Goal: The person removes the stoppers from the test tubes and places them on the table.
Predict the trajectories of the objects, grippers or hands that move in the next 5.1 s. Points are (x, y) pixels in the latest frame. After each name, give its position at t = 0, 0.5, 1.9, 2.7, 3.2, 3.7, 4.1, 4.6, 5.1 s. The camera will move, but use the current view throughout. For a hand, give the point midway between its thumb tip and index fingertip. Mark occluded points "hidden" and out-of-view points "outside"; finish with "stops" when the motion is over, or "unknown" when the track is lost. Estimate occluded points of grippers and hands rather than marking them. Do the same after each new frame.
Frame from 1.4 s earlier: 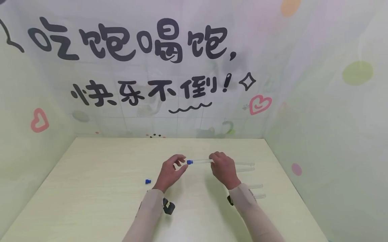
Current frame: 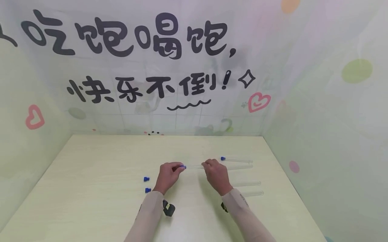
clear test tube: (199, 167) (199, 166) (199, 163) (209, 161) (233, 166) (239, 170) (240, 175) (240, 175) (240, 178)
blue stopper: (184, 167) (183, 167) (183, 162) (173, 162) (156, 165) (149, 169) stops
left hand: (179, 167) (178, 166) (178, 161) (169, 162) (152, 165) (144, 169) (143, 172) (143, 171) (144, 166)
right hand: (199, 165) (200, 162) (202, 160) (211, 160) (227, 165) (237, 173) (240, 175) stops

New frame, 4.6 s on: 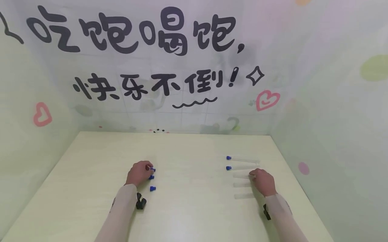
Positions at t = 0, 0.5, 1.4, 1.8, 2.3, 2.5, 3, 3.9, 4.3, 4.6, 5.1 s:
clear test tube: (244, 168) (244, 168) (244, 168) (244, 168) (244, 168) (244, 168) (245, 166) (238, 165) (232, 163) (227, 161) (220, 158)
blue stopper: (229, 168) (229, 168) (229, 168) (229, 168) (229, 168) (229, 168) (228, 168) (220, 167) (215, 164) (211, 161) (203, 157)
left hand: (148, 170) (148, 164) (177, 158) (193, 157) (202, 160) (205, 162) (209, 164) (206, 164) (206, 162) (206, 160) (198, 157)
right hand: (247, 177) (246, 174) (247, 162) (247, 162) (246, 165) (244, 166) (245, 168) (237, 167) (232, 163) (228, 161) (221, 157)

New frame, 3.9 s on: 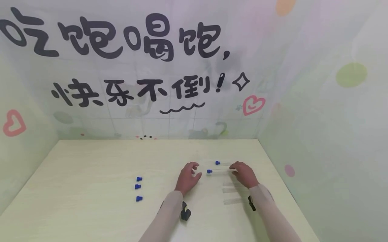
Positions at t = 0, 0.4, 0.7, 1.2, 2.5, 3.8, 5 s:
clear test tube: (226, 171) (220, 168) (215, 166) (208, 162) (197, 158) (197, 160) (201, 161)
blue stopper: (209, 171) (204, 169) (199, 167) (191, 162) (182, 159) (181, 160) (174, 160)
left hand: (195, 169) (195, 167) (194, 165) (186, 162) (175, 160) (176, 160) (170, 160)
right hand: (226, 171) (221, 168) (217, 166) (210, 162) (204, 156) (202, 159) (204, 162)

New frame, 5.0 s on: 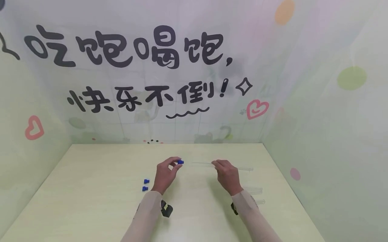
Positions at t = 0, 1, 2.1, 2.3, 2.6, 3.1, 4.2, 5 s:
clear test tube: (206, 163) (232, 168) (234, 171) (234, 171) (234, 170) (237, 167) stops
blue stopper: (180, 162) (152, 166) (146, 171) (146, 171) (147, 171) (146, 172) hidden (147, 173)
left hand: (176, 161) (148, 166) (141, 171) (141, 171) (141, 172) (141, 173) (152, 163) (181, 155)
right hand: (209, 164) (232, 172) (241, 179) (241, 179) (240, 179) (241, 179) (238, 169) (238, 161)

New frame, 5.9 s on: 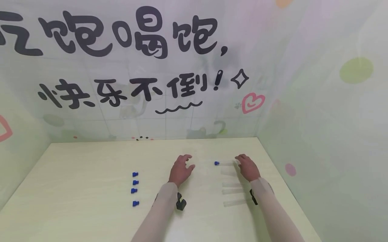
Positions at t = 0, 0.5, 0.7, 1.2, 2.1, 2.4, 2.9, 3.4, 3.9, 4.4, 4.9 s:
clear test tube: (232, 164) (231, 164) (231, 164) (230, 163) (212, 160) (206, 161) (202, 161) (203, 162) (201, 160) (199, 160) (197, 160)
blue stopper: (216, 163) (216, 163) (216, 163) (215, 163) (196, 162) (190, 163) (186, 162) (185, 161) (185, 159) (182, 159) (180, 161)
left hand: (188, 161) (190, 162) (190, 163) (188, 162) (186, 163) (184, 162) (181, 162) (181, 161) (180, 159) (176, 160) (174, 161)
right hand: (232, 162) (232, 164) (231, 166) (231, 164) (212, 160) (207, 160) (204, 161) (204, 162) (204, 158) stops

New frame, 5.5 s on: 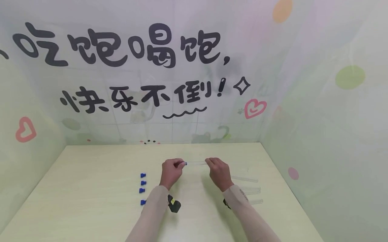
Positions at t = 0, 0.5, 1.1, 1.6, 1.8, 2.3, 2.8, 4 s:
right hand: (204, 161) (202, 166) (202, 167) (202, 164) (202, 163) (201, 164) (200, 166) (198, 168)

